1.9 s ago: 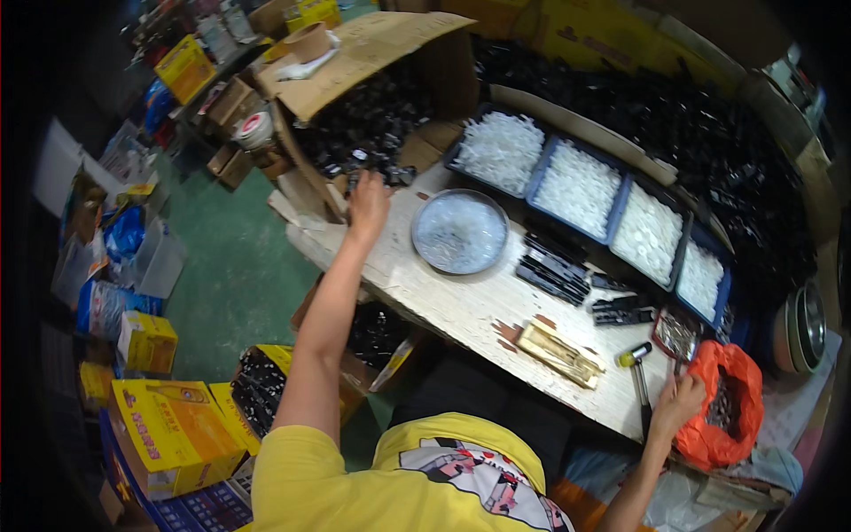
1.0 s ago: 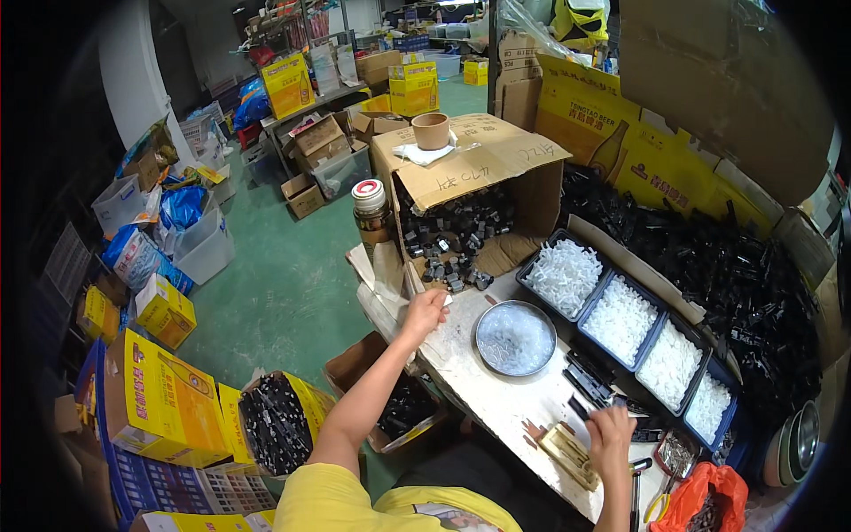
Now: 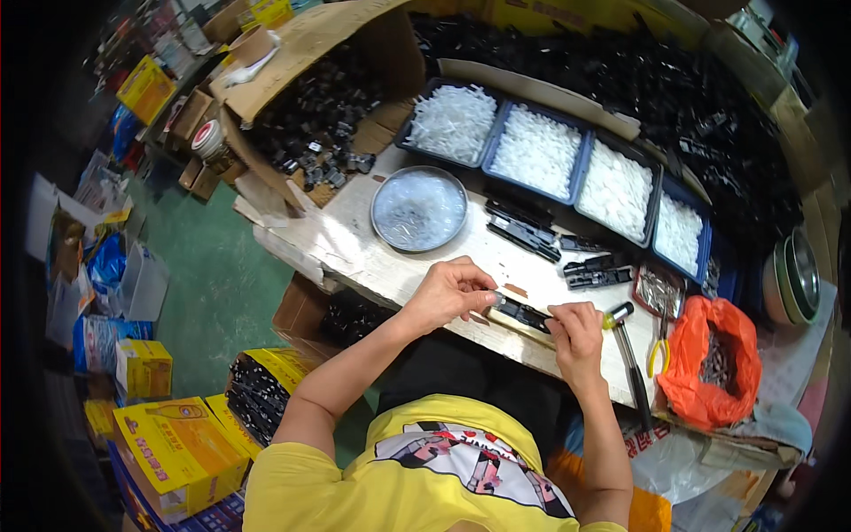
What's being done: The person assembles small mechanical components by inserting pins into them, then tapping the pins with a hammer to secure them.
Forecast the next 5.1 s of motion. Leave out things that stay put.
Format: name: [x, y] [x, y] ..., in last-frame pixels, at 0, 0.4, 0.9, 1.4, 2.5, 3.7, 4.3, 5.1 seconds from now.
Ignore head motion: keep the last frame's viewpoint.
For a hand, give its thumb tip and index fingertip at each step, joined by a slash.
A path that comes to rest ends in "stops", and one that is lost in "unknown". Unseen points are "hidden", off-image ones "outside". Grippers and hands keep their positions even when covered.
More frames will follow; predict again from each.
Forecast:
long black plastic housing: [524, 314] [541, 324] [551, 335] [538, 316] [547, 334] stops
small black and silver block: [496, 298] [518, 311] hidden hidden hidden [507, 313] stops
small white plastic gear: hidden hidden hidden hidden hidden hidden [532, 141] [540, 126]
left hand: [494, 297]/[495, 291] [519, 310]/[517, 302] [526, 310]/[520, 305] [521, 297]/[518, 291] [520, 314]/[523, 303] [546, 158]/[544, 149] [532, 150]/[535, 140] [540, 132]/[542, 127]
right hand: [551, 325]/[550, 312] [555, 333]/[555, 323] [616, 318]/[625, 308] [653, 327]/[667, 313] [661, 337]/[669, 333] [651, 290]/[657, 284] [654, 292]/[653, 289] [656, 297]/[657, 293]

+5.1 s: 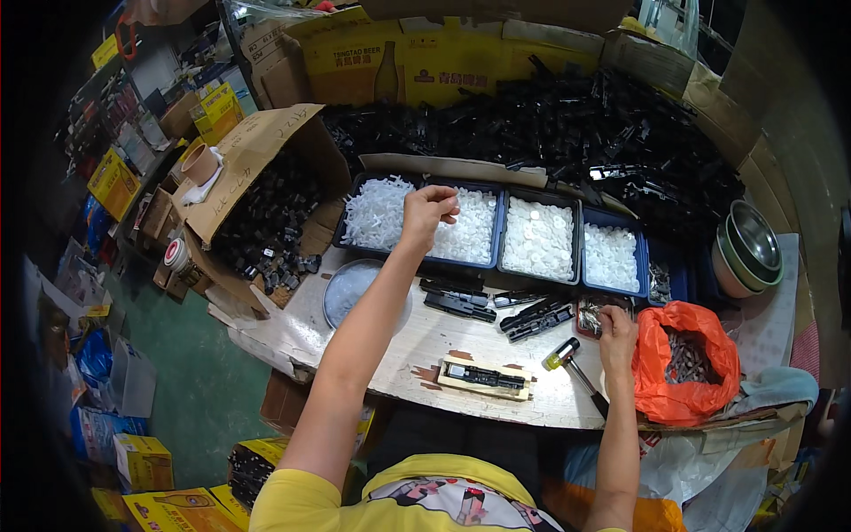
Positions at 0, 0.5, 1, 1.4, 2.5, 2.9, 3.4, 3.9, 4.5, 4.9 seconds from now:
long black plastic housing: [485, 376] [485, 376] [485, 376] [485, 376] [473, 370] [463, 369] [474, 367] [498, 371] stops
small white plastic gear: [453, 194] [494, 342] [491, 353] [489, 352] [487, 372] hidden hidden hidden hidden hidden
thin metal pin: [596, 315] [503, 345] [496, 351] hidden hidden hidden hidden hidden hidden hidden
white plastic disc gear: hidden hidden hidden hidden hidden hidden hidden hidden [521, 285] [502, 372]
left hand: [454, 200]/[455, 195] [482, 339]/[487, 328] [480, 349]/[486, 339] [479, 351]/[485, 341] [467, 363]/[471, 350] [463, 365]/[471, 354] [471, 370]/[475, 357] [531, 263]/[531, 260] [520, 285]/[520, 282] [494, 372]/[496, 366]
right hand: [603, 317]/[603, 313] [512, 343]/[514, 340] [501, 351]/[502, 347] [500, 354]/[500, 349] [492, 370]/[496, 369] [481, 372]/[478, 369] [494, 369]/[492, 365] [603, 324]/[603, 320] [607, 321]/[604, 315] [559, 343]/[557, 336]

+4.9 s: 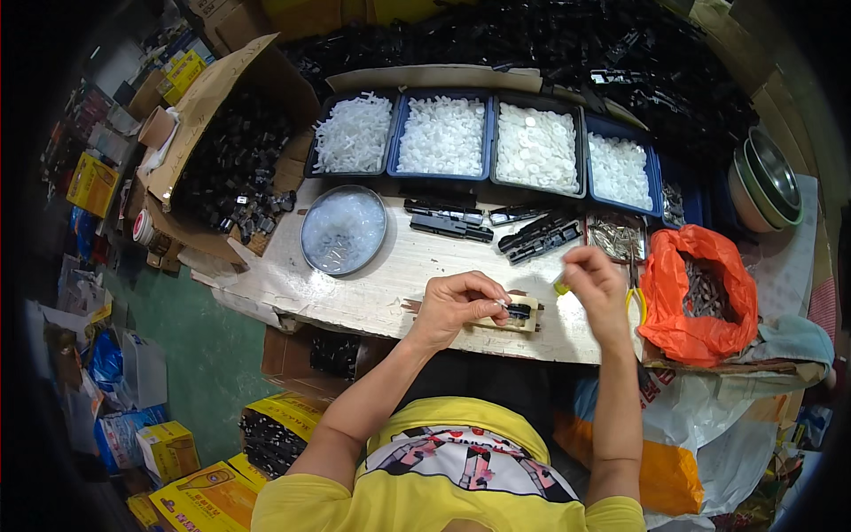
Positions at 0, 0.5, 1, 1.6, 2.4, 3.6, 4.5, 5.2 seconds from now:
long black plastic housing: [509, 311] [509, 311] [509, 311] [473, 304] [506, 310] stops
small white plastic gear: hidden hidden hidden hidden hidden [612, 171] [532, 296] [513, 297]
left hand: [495, 304]/[498, 297] [499, 321]/[499, 311] [488, 312]/[490, 304] [479, 322]/[482, 296] [572, 239]/[571, 225] [604, 177]/[611, 173] [522, 292]/[529, 282] [501, 304]/[506, 288]
right hand: [568, 268]/[566, 260] [514, 296]/[511, 289] [504, 315]/[505, 304] [496, 317]/[491, 310] [605, 259]/[608, 252] [621, 252]/[623, 250] [545, 294]/[546, 295] [520, 309]/[523, 301]

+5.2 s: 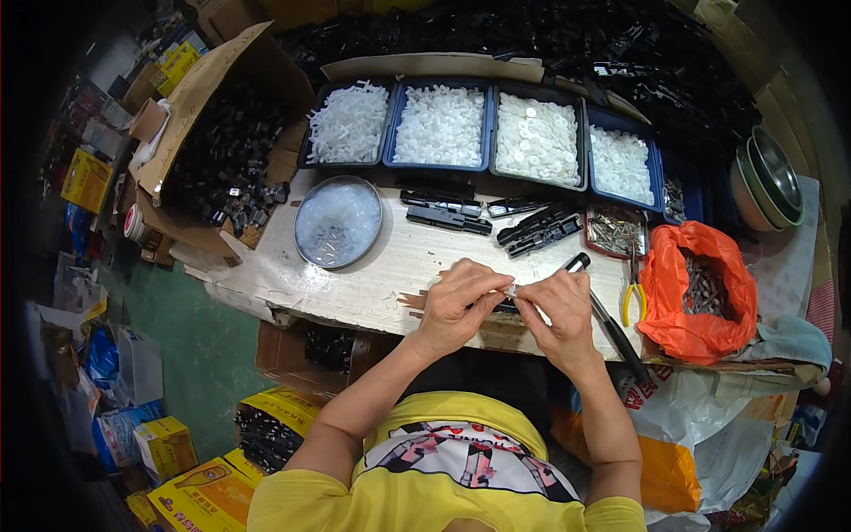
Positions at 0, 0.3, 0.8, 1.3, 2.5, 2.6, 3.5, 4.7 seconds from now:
long black plastic housing: [504, 306] [485, 302] [478, 301] [498, 303] [482, 301] stops
small white plastic gear: [512, 290] [493, 298] hidden hidden hidden hidden hidden hidden
white plastic lever: hidden hidden hidden hidden [357, 89] [347, 83] hidden [452, 292]
left hand: [500, 297]/[505, 281] [475, 303]/[479, 295] [473, 307]/[476, 303] [483, 307]/[485, 298] [359, 87]/[355, 91] [348, 79]/[349, 86] [322, 251]/[326, 243] [451, 279]/[458, 275]
right hand: [519, 303]/[522, 294] [506, 305]/[507, 303] [496, 307]/[496, 305] [704, 287]/[708, 281] [708, 294]/[712, 292] [710, 294]/[712, 293] [704, 290]/[708, 281] [501, 312]/[488, 297]

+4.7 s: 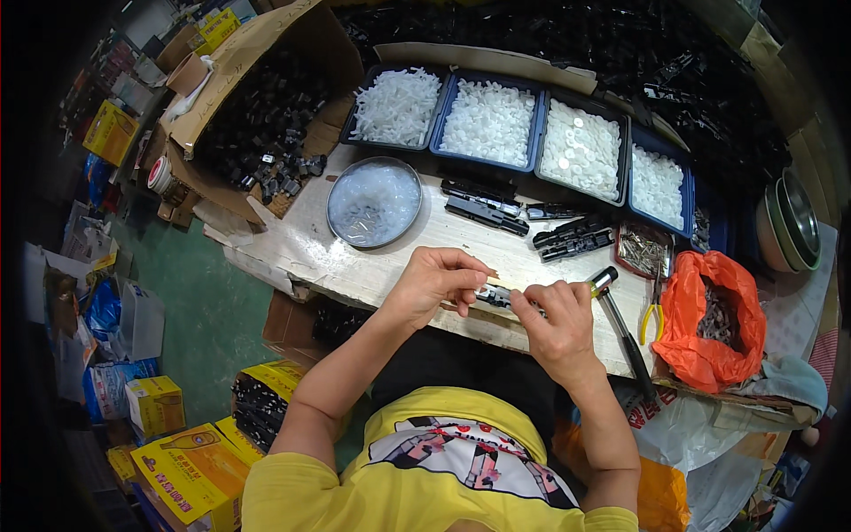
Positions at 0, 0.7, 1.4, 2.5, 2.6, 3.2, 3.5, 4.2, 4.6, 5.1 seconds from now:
long black plastic housing: [508, 299] [522, 303] [519, 301] [524, 305] [525, 304] [517, 306] [518, 308] [522, 310] [525, 323] [528, 330]
left hand: [484, 274]/[490, 271] [506, 306]/[514, 284] [508, 308]/[514, 284] [502, 306]/[509, 302] [502, 306]/[509, 302] [499, 308]/[508, 302] [498, 310]/[505, 306] [501, 316]/[512, 307] [507, 320]/[503, 316] [509, 335]/[512, 320]
right hand: [529, 313]/[519, 296] [562, 317]/[563, 300] [546, 315]/[545, 300] [564, 322]/[550, 310] [563, 323]/[550, 310] [556, 318]/[550, 309] [583, 237]/[580, 228] [515, 86]/[504, 75] [513, 44]/[500, 40] [494, 31]/[492, 16]

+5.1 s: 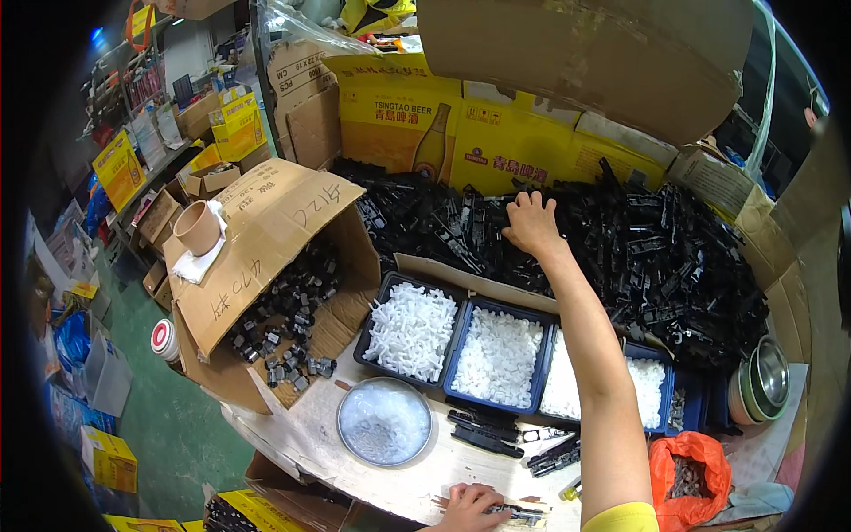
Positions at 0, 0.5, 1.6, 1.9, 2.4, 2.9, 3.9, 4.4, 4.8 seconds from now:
long black plastic housing: [513, 511] [514, 513] hidden hidden [521, 507] [514, 504] [508, 504] [510, 505] [479, 501]
bunch of black plastic housings: hidden hidden [508, 232] [497, 222] [511, 153] [553, 345] [586, 395] stops
black plastic housing cover: hidden hidden hidden hidden hidden hidden [623, 337] [557, 471] [485, 500]
left hand: [497, 516]/[500, 504] outside/[506, 510] outside/[512, 509] outside/[514, 506] [496, 514]/[505, 499] [503, 510]/[507, 505] [496, 507]/[499, 504] [496, 507]/[502, 495] [462, 501]/[470, 484]
right hand: [511, 235]/[511, 215] [507, 233]/[499, 202] [471, 237]/[480, 217] [477, 234]/[481, 221] [502, 181]/[512, 153] [560, 361]/[545, 341] [614, 339]/[601, 349] [549, 481]/[554, 461] [493, 512]/[497, 497]

